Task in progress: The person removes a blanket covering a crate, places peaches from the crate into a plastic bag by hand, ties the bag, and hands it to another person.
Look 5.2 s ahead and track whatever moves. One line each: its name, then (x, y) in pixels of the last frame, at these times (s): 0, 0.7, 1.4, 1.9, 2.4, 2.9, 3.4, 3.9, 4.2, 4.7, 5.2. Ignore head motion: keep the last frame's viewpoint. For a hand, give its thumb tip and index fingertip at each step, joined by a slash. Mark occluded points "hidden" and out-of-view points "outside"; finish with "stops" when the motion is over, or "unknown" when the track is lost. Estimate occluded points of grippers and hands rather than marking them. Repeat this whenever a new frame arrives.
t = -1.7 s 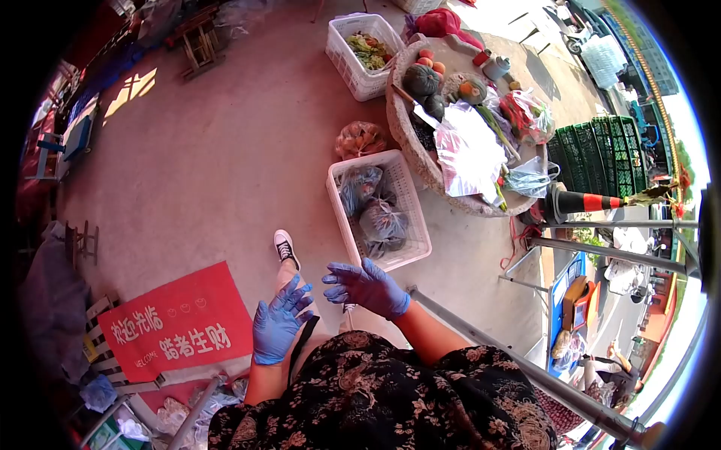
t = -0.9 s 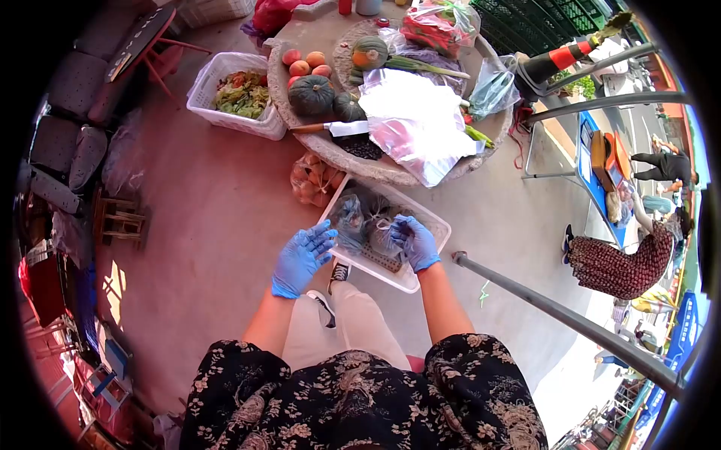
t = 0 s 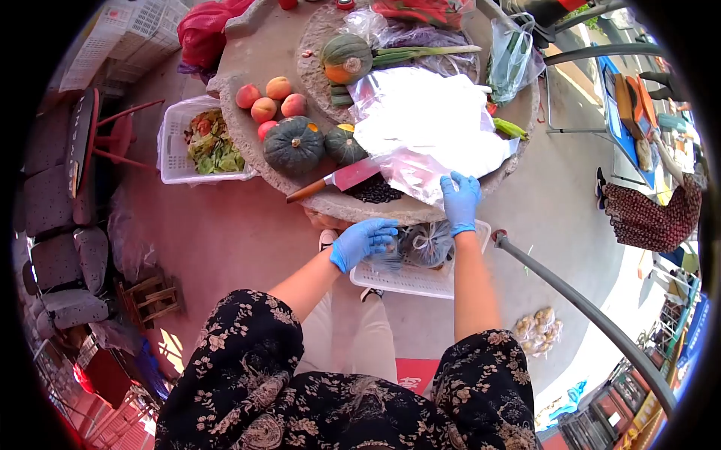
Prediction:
clear plastic bag: hidden (374, 201) (368, 173) (362, 185) (277, 216) (278, 381) outside outside outside outside outside
left hand: (382, 220)/(396, 223) (355, 204)/(354, 216) (328, 156)/(318, 164) (323, 201)/(322, 206) (235, 252)/(242, 252) (258, 417)/(258, 411) outside outside outside outside outside
right hand: (443, 179)/(455, 175) (387, 196)/(381, 199) (447, 177)/(436, 175) (435, 126)/(415, 121) (420, 158)/(417, 165) (286, 332)/(283, 330) outside/(247, 447) outside outside outside outside

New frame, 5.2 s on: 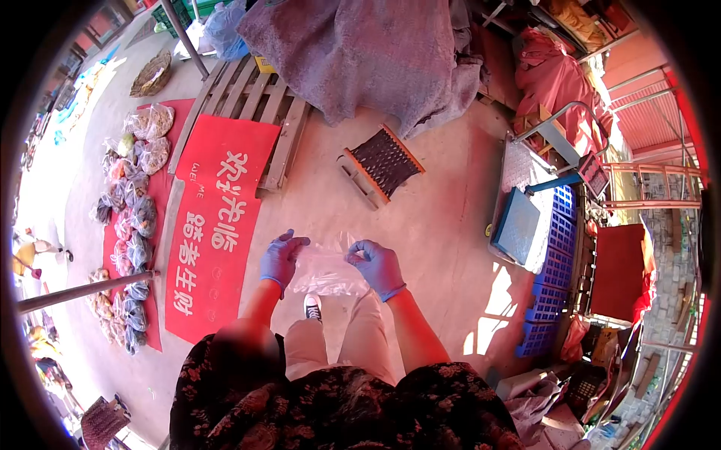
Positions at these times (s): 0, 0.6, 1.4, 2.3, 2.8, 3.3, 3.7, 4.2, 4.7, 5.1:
clear plastic bag: (327, 268) (367, 164) (428, 105) (463, 96) (470, 78) outside outside outside (379, 13) (386, 23)
gray-purple felt blanket: (360, 56) (360, 56) (360, 56) (423, 27) (435, 1) outside outside outside outside outside
left hand: (295, 251)/(304, 241) (310, 169)/(309, 163) (386, 101)/(385, 98) (443, 87)/(438, 86) (462, 74)/(440, 60) outside outside outside (378, 21)/(369, 18) (381, 25)/(380, 28)
right hand: (350, 255)/(353, 253) (410, 128)/(411, 131) (449, 90)/(446, 92) (445, 82)/(451, 74) (476, 40)/(476, 42) outside outside outside (425, 22)/(425, 23) (421, 12)/(409, 10)

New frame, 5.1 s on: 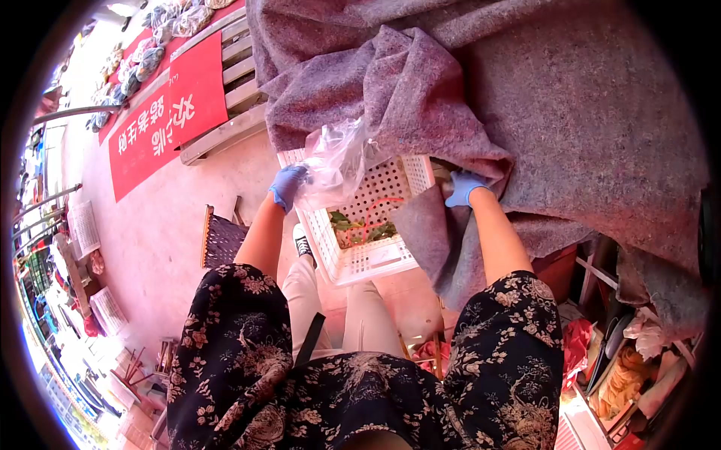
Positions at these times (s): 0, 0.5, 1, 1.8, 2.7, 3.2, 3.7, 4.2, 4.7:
clear plastic bag: (336, 163) (345, 117) (320, 155) (296, 130) (310, 303) (305, 328) (320, 355) (252, 314) (142, 288)
gray-purple felt blanket: (507, 107) (453, 61) (431, 50) (302, 238) stops
white plastic crate with leaf scraps: (366, 214) (366, 214) (366, 214) (371, 195) (361, 300) (361, 307) (370, 319) (354, 315) (354, 315)
left hand: (305, 165)/(311, 163) (316, 84)/(326, 85) (301, 122)/(307, 108) (261, 156)/(255, 153) (293, 323)/(290, 313) (290, 323)/(291, 323) (300, 355)/(302, 349) (229, 298)/(233, 297) (124, 284)/(128, 275)
right hand: (450, 201)/(457, 171) (425, 103)/(429, 102) (409, 46)/(403, 51) (310, 241)/(318, 234) (308, 333)/(319, 314) (320, 326)/(324, 323) (321, 346)/(330, 347) (271, 307)/(275, 306) (150, 302)/(155, 284)

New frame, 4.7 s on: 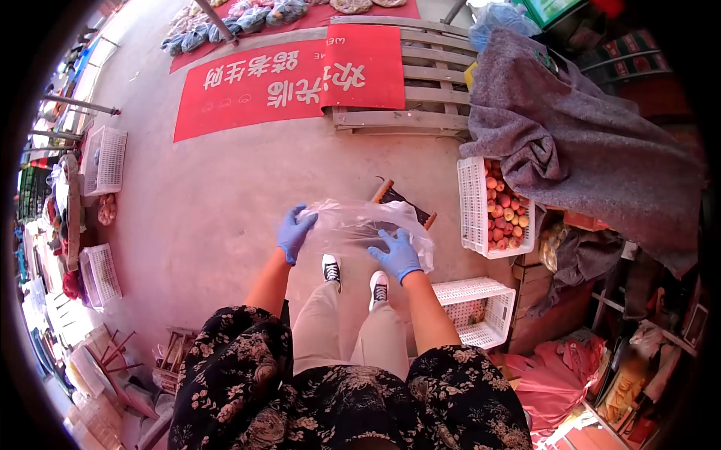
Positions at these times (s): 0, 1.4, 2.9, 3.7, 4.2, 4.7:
clear plastic bag: (358, 228) (80, 282) (36, 227) (45, 222) (49, 219) (45, 214)
stack of white plastic bags: hidden (63, 196) (63, 196) (63, 196) (54, 203) (49, 213)
left hand: (313, 213)/(307, 206) (79, 300)/(83, 294) (37, 245)/(38, 240) (44, 237)/(45, 234) (47, 226)/(49, 223) (45, 214)/(46, 212)
right hand: (374, 251)/(390, 229) (77, 269)/(79, 264) (33, 215)/(34, 213) (50, 194)/(54, 187) (48, 212)/(48, 212) (37, 211)/(39, 204)

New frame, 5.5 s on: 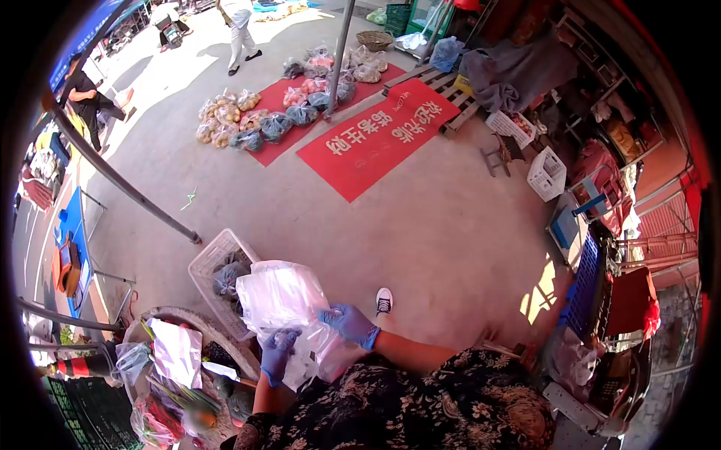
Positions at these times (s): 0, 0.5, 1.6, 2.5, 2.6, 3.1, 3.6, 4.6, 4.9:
clear plastic bag: (338, 358) (470, 240) (511, 104) (507, 72) (504, 71) (500, 78) (465, 87) (494, 105) (490, 103)
stack of white plastic bags: (284, 304) (408, 198) (491, 101) (489, 71) (486, 70) (473, 75) (458, 86) (454, 96) (454, 96)
left hand: (293, 336)/(297, 333) (447, 209)/(444, 213) (509, 95)/(506, 97) (501, 66)/(499, 67) (498, 64)/(495, 66) (488, 73)/(484, 75) (470, 89)/(467, 90) (489, 107)/(485, 105) (485, 112)/(483, 113)
right hand: (321, 314)/(316, 316) (463, 204)/(458, 208) (512, 99)/(510, 101) (503, 67)/(501, 68) (500, 66)/(498, 67) (491, 68)/(488, 69) (468, 78)/(466, 77) (490, 94)/(488, 95) (492, 89)/(490, 90)

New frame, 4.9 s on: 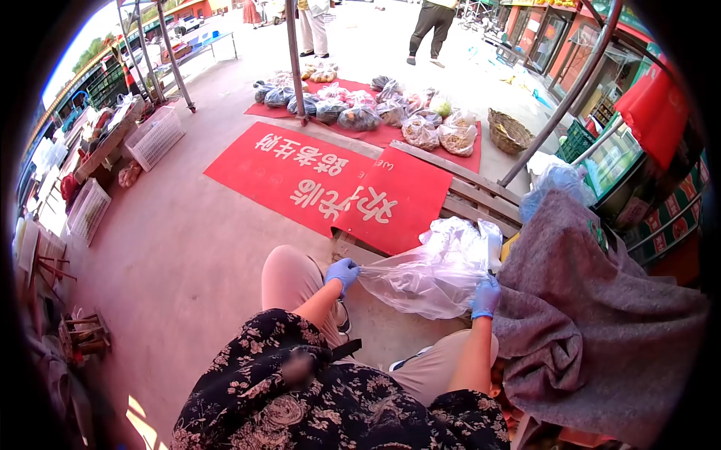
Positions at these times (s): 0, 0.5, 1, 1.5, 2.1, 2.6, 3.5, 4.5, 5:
clear plastic bag: (417, 283) (398, 304) (388, 217) (441, 228) (469, 290) (475, 289) (486, 343) (494, 371) (487, 378)
left hand: (359, 270)/(355, 267) (397, 272)/(401, 267) (342, 221)/(345, 219) (413, 236)/(413, 236) (460, 276)/(462, 270) (452, 251)/(452, 253) (477, 312)/(472, 315) (515, 337)/(509, 345) (512, 343)/(503, 352)
right hand: (484, 274)/(479, 271) (415, 283)/(420, 277) (458, 266)/(456, 264) (455, 227)/(501, 213) (486, 299)/(483, 306) (506, 311)/(505, 319) (511, 356)/(509, 354) (480, 407)/(492, 408) (477, 411)/(489, 414)

